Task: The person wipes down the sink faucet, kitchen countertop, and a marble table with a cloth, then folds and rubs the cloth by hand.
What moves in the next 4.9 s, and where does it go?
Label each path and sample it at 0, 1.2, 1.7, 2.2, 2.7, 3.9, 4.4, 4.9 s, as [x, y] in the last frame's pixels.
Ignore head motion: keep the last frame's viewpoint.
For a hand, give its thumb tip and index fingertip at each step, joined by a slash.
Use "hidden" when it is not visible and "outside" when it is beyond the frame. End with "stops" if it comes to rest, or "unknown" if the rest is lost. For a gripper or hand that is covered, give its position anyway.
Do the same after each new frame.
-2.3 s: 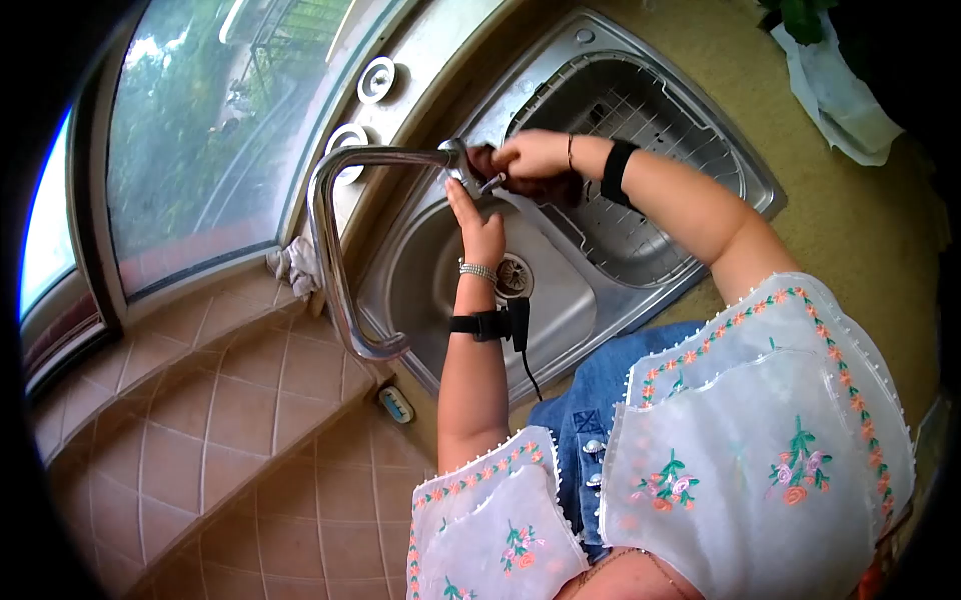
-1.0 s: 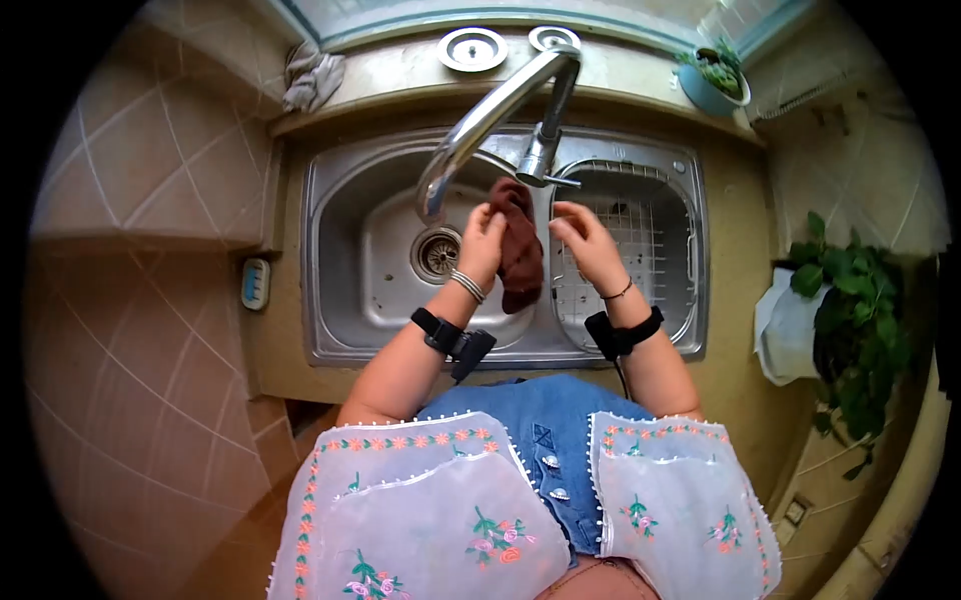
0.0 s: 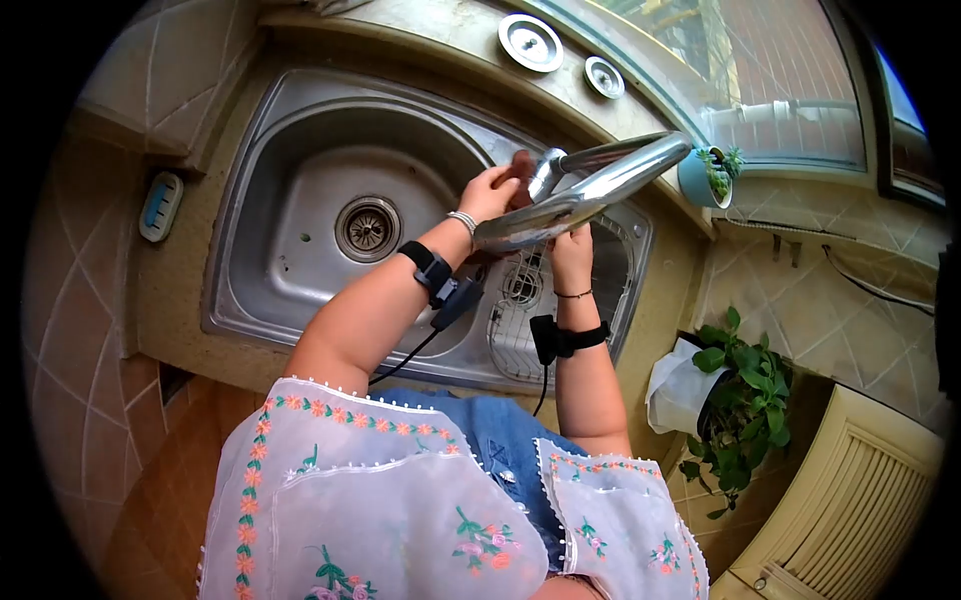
brown cleaning cloth: [518, 177] [517, 190] [502, 172] [498, 178] [504, 220] [487, 191] [484, 197] [477, 206]
left hand: [524, 181]/[521, 163] [553, 163]/[574, 171] [531, 175]/[555, 169] [547, 161]/[563, 159] [520, 194]/[533, 194] [550, 186]/[557, 181] [540, 189]/[547, 181] [533, 203]/[540, 195]
right hand: [561, 214]/[556, 212] [567, 234]/[561, 230] [565, 233]/[560, 230] [566, 230]/[561, 229] stops

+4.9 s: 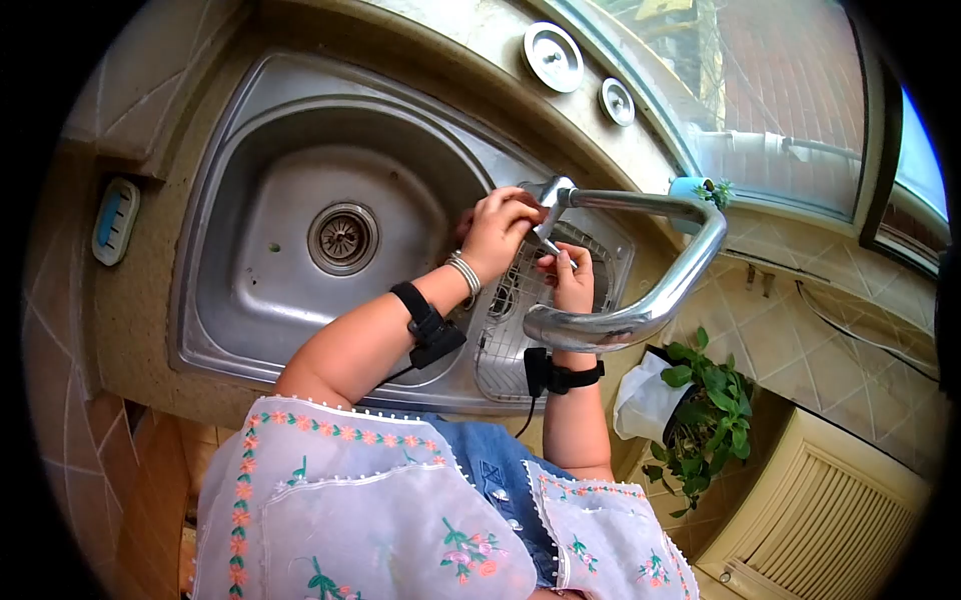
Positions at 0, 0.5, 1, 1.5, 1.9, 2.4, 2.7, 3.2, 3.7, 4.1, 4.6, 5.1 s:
brown cleaning cloth: [473, 222] [481, 220] [503, 267] [566, 300] [562, 232] [536, 259] [574, 186] [575, 221] [528, 269] [534, 283] [619, 287] [591, 226]
left hand: [531, 224]/[539, 217] [532, 197]/[535, 191] [510, 226]/[514, 226] [526, 281]/[532, 262] [520, 254]/[527, 208] [516, 254]/[527, 203] [510, 250]/[523, 199] [505, 248]/[522, 198] [522, 241]/[524, 185] [529, 226]/[520, 170] [472, 200]/[467, 165] [534, 205]/[551, 177]
right hand: [564, 248]/[557, 244] [564, 243]/[559, 238] [572, 263]/[596, 248] [607, 286]/[619, 265] [580, 215]/[578, 183] [568, 232]/[565, 204] [563, 207]/[570, 176] [585, 229]/[591, 198] [541, 271]/[535, 237] [553, 286]/[557, 256] [637, 280]/[658, 251] [548, 261]/[565, 228]

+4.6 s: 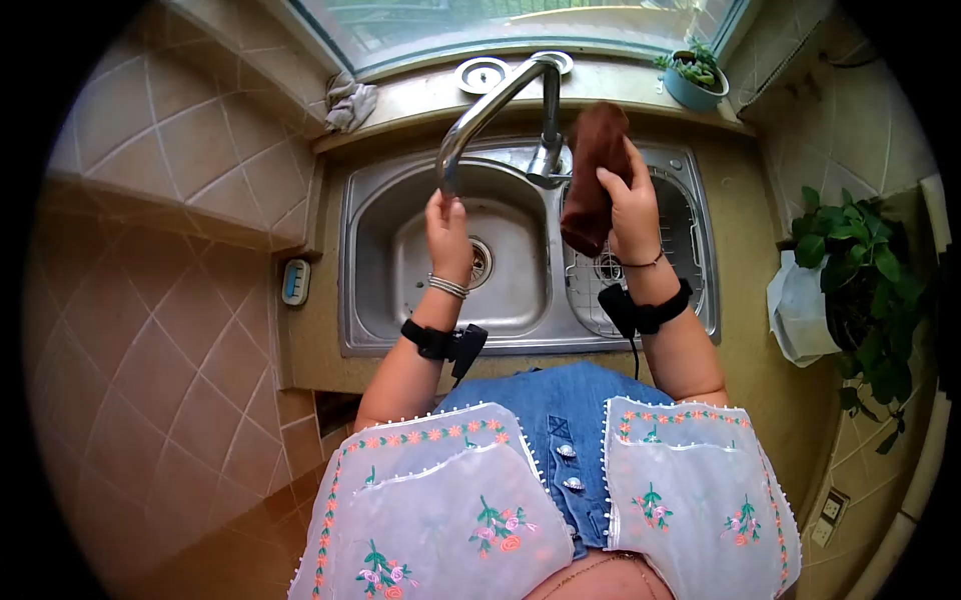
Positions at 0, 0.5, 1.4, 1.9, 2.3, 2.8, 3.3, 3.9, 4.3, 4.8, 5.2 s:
brown cleaning cloth: [595, 175] [511, 149] [555, 331] [532, 335] [541, 335] [620, 342] [608, 339] [415, 316] [309, 294] [323, 337] [421, 326]
left hand: [456, 197]/[443, 179] [465, 168]/[468, 144] [535, 304]/[537, 305] [522, 339]/[527, 306] unknown
right hand: [596, 157]/[605, 122] [510, 196]/[487, 165] [586, 334]/[574, 302] [550, 351]/[536, 324] [556, 367]/[543, 343] [630, 361]/[629, 343] [604, 372]/[609, 335] [428, 354]/[404, 316] [316, 335]/[303, 307] [354, 371]/[329, 343] [457, 367]/[430, 336]

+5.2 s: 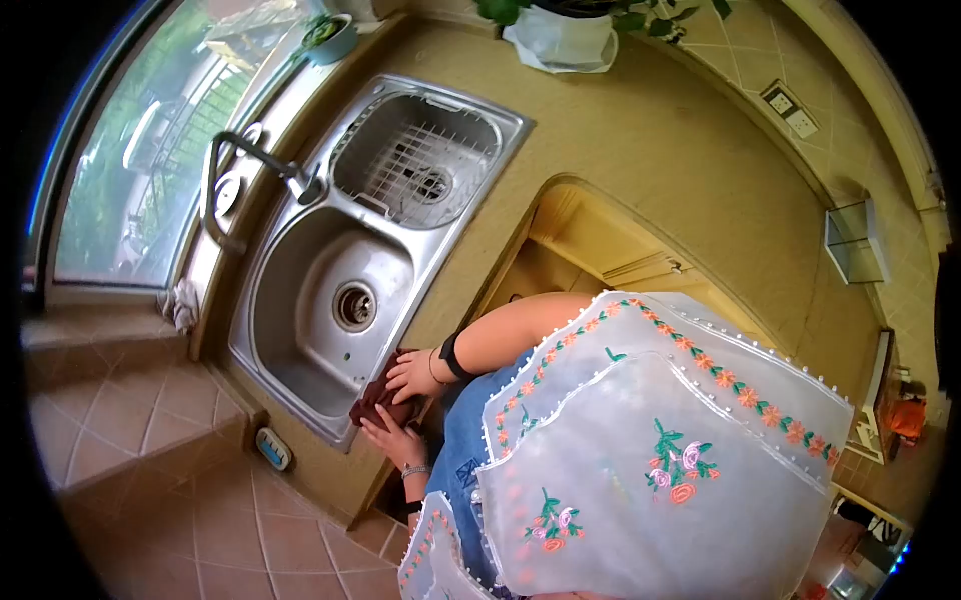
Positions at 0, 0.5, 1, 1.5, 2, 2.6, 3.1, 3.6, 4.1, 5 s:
brown cleaning cloth: [384, 396] [509, 211] [560, 155] [573, 111] [553, 90] [560, 77] [598, 119] [719, 235] [747, 259] [699, 238]
left hand: [403, 420]/[377, 396] [501, 240]/[495, 208] [562, 177]/[560, 143] [568, 141]/[566, 112] [564, 118]/[556, 94] [560, 91]/[551, 72] [605, 147]/[598, 122] [707, 254]/[717, 230] [730, 271]/[744, 257] [676, 261]/[696, 245]
right hand: [434, 392]/[397, 395] [541, 223]/[516, 205] [589, 155]/[580, 147] [584, 154]/[572, 118] [573, 138]/[568, 100] [557, 114]/[557, 75] [609, 163]/[602, 126] [718, 266]/[726, 234] [736, 286]/[748, 263] [698, 269]/[697, 250]

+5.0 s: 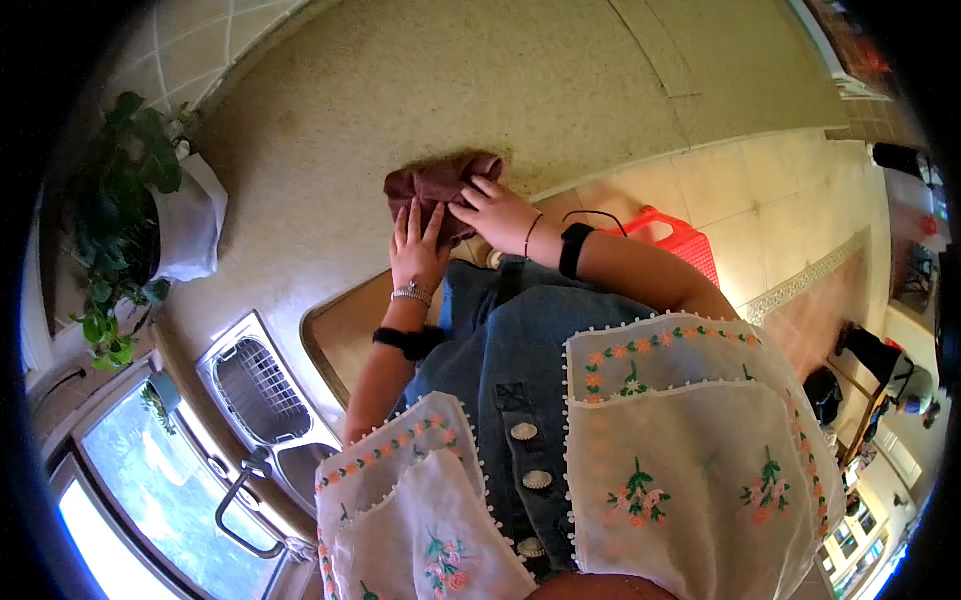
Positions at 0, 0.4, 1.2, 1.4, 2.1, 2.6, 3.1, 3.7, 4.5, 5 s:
brown cleaning cloth: [440, 192] [430, 191] [604, 83] [627, 84] [671, 90] [714, 71] [769, 79] [761, 56] [716, 6] [772, 52]
left hand: [447, 246]/[443, 206] [439, 247]/[431, 203] [611, 122]/[611, 85] [633, 117]/[633, 83] [672, 125]/[677, 95] [710, 98]/[713, 76] [772, 104]/[768, 80] [767, 76]/[758, 53] [717, 28]/[709, 3] [781, 77]/[772, 50]
right hand: [474, 223]/[452, 206] [475, 245]/[444, 209] [641, 123]/[619, 99] [659, 120]/[641, 92] [684, 135]/[679, 104] [735, 112]/[719, 85] [786, 104]/[773, 87] [769, 63]/[762, 62] [734, 29]/[719, 9] [786, 70]/[770, 53]

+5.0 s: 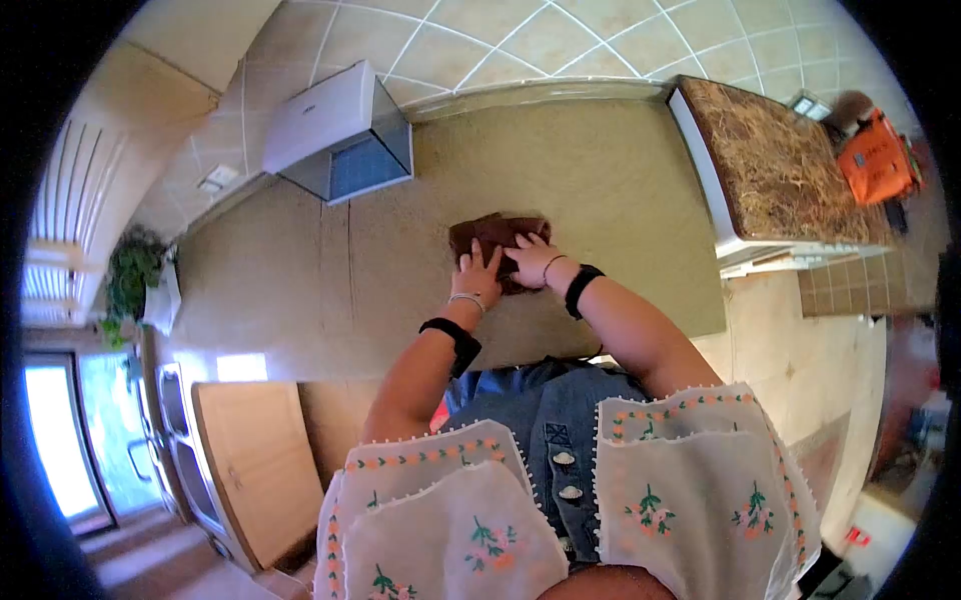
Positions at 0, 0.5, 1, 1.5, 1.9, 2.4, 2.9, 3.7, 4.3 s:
brown cleaning cloth: [500, 246] [615, 290] [606, 288] [515, 317] [448, 330] [434, 335] [441, 326] [615, 301] [638, 319]
left hand: [499, 283]/[503, 242] [601, 322]/[606, 287] [572, 321]/[594, 292] [488, 349]/[505, 322] [433, 356]/[440, 327] [421, 360]/[422, 330] [422, 357]/[425, 327] [626, 342]/[625, 317] [651, 352]/[643, 334]
right hand: [516, 271]/[512, 245] [614, 313]/[612, 288] [603, 322]/[602, 296] [525, 353]/[517, 324] [445, 346]/[441, 327] [541, 385]/[540, 361] [481, 441]/[473, 427] [640, 332]/[626, 304] [663, 339]/[643, 322]

